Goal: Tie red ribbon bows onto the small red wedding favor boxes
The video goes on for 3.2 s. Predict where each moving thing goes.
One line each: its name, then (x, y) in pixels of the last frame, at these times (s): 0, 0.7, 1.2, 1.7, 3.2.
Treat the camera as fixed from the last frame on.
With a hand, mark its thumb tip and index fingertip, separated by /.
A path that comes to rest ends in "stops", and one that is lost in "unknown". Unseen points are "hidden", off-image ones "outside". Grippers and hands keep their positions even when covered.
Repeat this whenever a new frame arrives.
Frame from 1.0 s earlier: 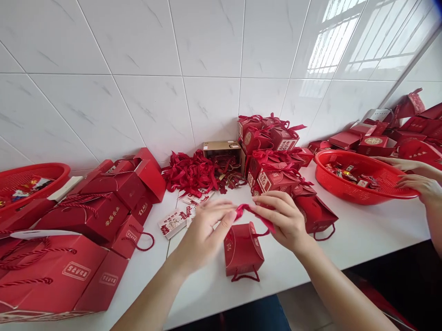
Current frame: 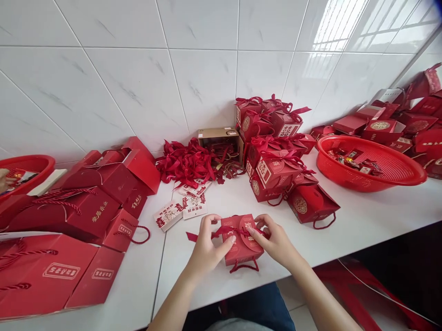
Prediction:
small red favor box with printed lid: (241, 240) (249, 245) (250, 257) (249, 257) (235, 253)
red satin ribbon: (240, 231) (242, 238) (249, 244) (246, 244) (234, 243)
left hand: (230, 234)/(222, 223) (225, 254)/(230, 260) (230, 255)/(254, 234) (236, 247)/(244, 254) (221, 249)/(218, 251)
right hand: (248, 228)/(252, 227) (268, 226)/(279, 241) (239, 253)/(243, 253) (254, 257)/(258, 258) (236, 247)/(231, 240)

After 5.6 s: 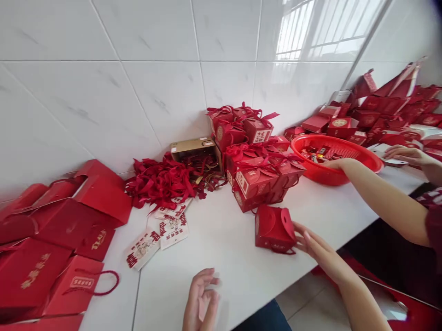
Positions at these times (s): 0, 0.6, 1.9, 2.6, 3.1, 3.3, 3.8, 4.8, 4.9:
small red favor box with plain lid: (275, 229) (208, 255) (208, 255) (216, 252) (218, 249) (218, 249) (209, 258) (221, 269) (222, 271)
red satin ribbon: hidden hidden (289, 281) (255, 268) (263, 280) (263, 278) (231, 276) (246, 297) (248, 298)
left hand: (213, 291)/(213, 277) (163, 237)/(170, 239) unknown
right hand: (302, 230)/(287, 221) (241, 260)/(235, 245) (296, 205)/(288, 214) (224, 234)/(243, 248) (224, 243)/(242, 255) (224, 242)/(240, 255) (215, 242)/(216, 246) (202, 251)/(202, 260) (202, 254)/(204, 264)

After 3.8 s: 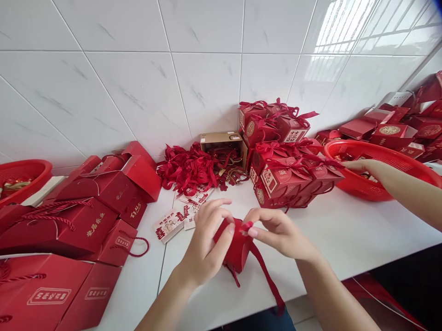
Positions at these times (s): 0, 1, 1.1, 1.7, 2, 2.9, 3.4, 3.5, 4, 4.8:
small red favor box with plain lid: (235, 245) (242, 258) (243, 260) (245, 259) (247, 254) stops
red satin ribbon: (262, 266) (269, 290) (272, 291) (278, 290) (206, 244) (220, 245) (221, 248) (267, 244) (269, 242) (264, 243)
left hand: (227, 228)/(232, 230) (217, 249)/(213, 242) (219, 250)/(214, 243) (209, 240)/(211, 251) (181, 239)/(180, 239) (219, 246)/(221, 242) (208, 248)/(217, 259) (209, 255)/(219, 255) (213, 246)/(219, 228) (186, 245)/(183, 257)
right hand: (248, 230)/(247, 234) (226, 237)/(226, 246) (226, 240)/(227, 249) (230, 244)/(230, 243) (274, 246)/(272, 237) (269, 243)/(266, 248) (262, 238)/(269, 249) (269, 238)/(270, 241) (272, 239)/(262, 254) (296, 237)/(291, 234)

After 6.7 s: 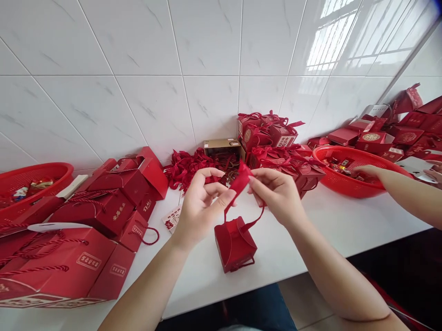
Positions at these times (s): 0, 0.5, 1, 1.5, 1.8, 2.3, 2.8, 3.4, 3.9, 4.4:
small red favor box with plain lid: (235, 244) (234, 241) (234, 240) (237, 241) (239, 239) (241, 243) (242, 246) (245, 253) (236, 246) (234, 245)
red satin ribbon: (241, 181) (234, 201) (234, 214) (236, 235) (237, 235) (241, 238) (241, 238) (242, 238) (235, 244) (234, 240)
left hand: (235, 189)/(223, 177) (231, 195)/(227, 188) (204, 216)/(196, 201) (204, 244)/(203, 239) (226, 240)/(223, 238) (220, 237)/(214, 252) (234, 234)/(241, 237) (237, 237)/(241, 257) (230, 251)/(236, 237) (227, 250)/(236, 239)
right hand: (248, 179)/(245, 182) (244, 193)/(233, 201) (275, 201)/(266, 198) (282, 216)/(279, 210) (252, 223)/(241, 220) (265, 242)/(275, 246) (242, 237)/(246, 243) (244, 234)/(246, 243) (240, 243)/(240, 249) (241, 247)/(239, 249)

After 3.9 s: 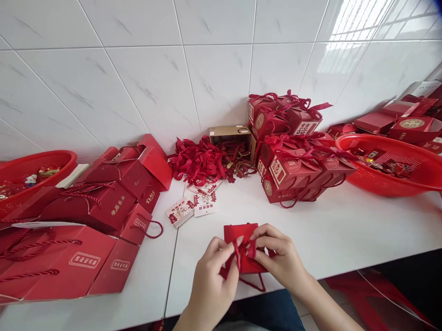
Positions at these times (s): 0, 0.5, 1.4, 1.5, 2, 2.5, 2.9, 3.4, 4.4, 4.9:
small red favor box with plain lid: (244, 249) (243, 248) (242, 250) (242, 250) (238, 250) (241, 247) (241, 248) (241, 250) (303, 99) (290, 127)
red satin ribbon: (244, 247) (243, 242) (239, 245) (239, 246) (235, 244) (240, 242) (242, 240) (238, 244) (308, 76) (298, 111)
left hand: (238, 256)/(244, 239) (234, 254)/(245, 240) (217, 240)/(222, 243) (219, 243)/(222, 247) (224, 233)/(219, 242) (225, 234)/(223, 241) (228, 235)/(220, 247) (225, 234)/(214, 248) unknown
right hand: (250, 248)/(250, 255) (251, 251)/(248, 255) (261, 249)/(262, 250) (260, 247)/(261, 249) (260, 260)/(264, 258) (260, 237)/(259, 239) (263, 240)/(259, 245) (269, 249)/(266, 255) (303, 116)/(297, 77) (310, 120)/(323, 74)

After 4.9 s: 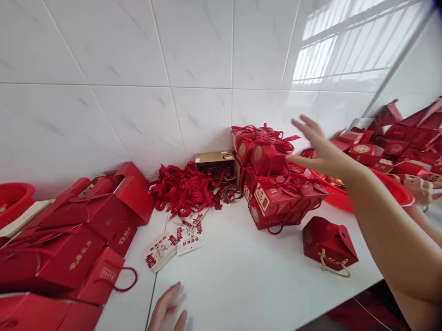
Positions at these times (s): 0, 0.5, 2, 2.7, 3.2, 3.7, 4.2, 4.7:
small red favor box with gold handles: (329, 244) (329, 245) (244, 260) (244, 260) (244, 260) (243, 284) (245, 288) (242, 288)
red satin ribbon: hidden hidden (199, 325) (307, 300) (307, 307) (288, 288) (290, 310) (273, 316)
right hand: (285, 157)/(289, 122) (341, 245)/(342, 228) outside (305, 236)/(293, 237) (301, 241)/(292, 255) (269, 263)/(276, 292) (259, 273)/(269, 302) (243, 269)/(241, 275)

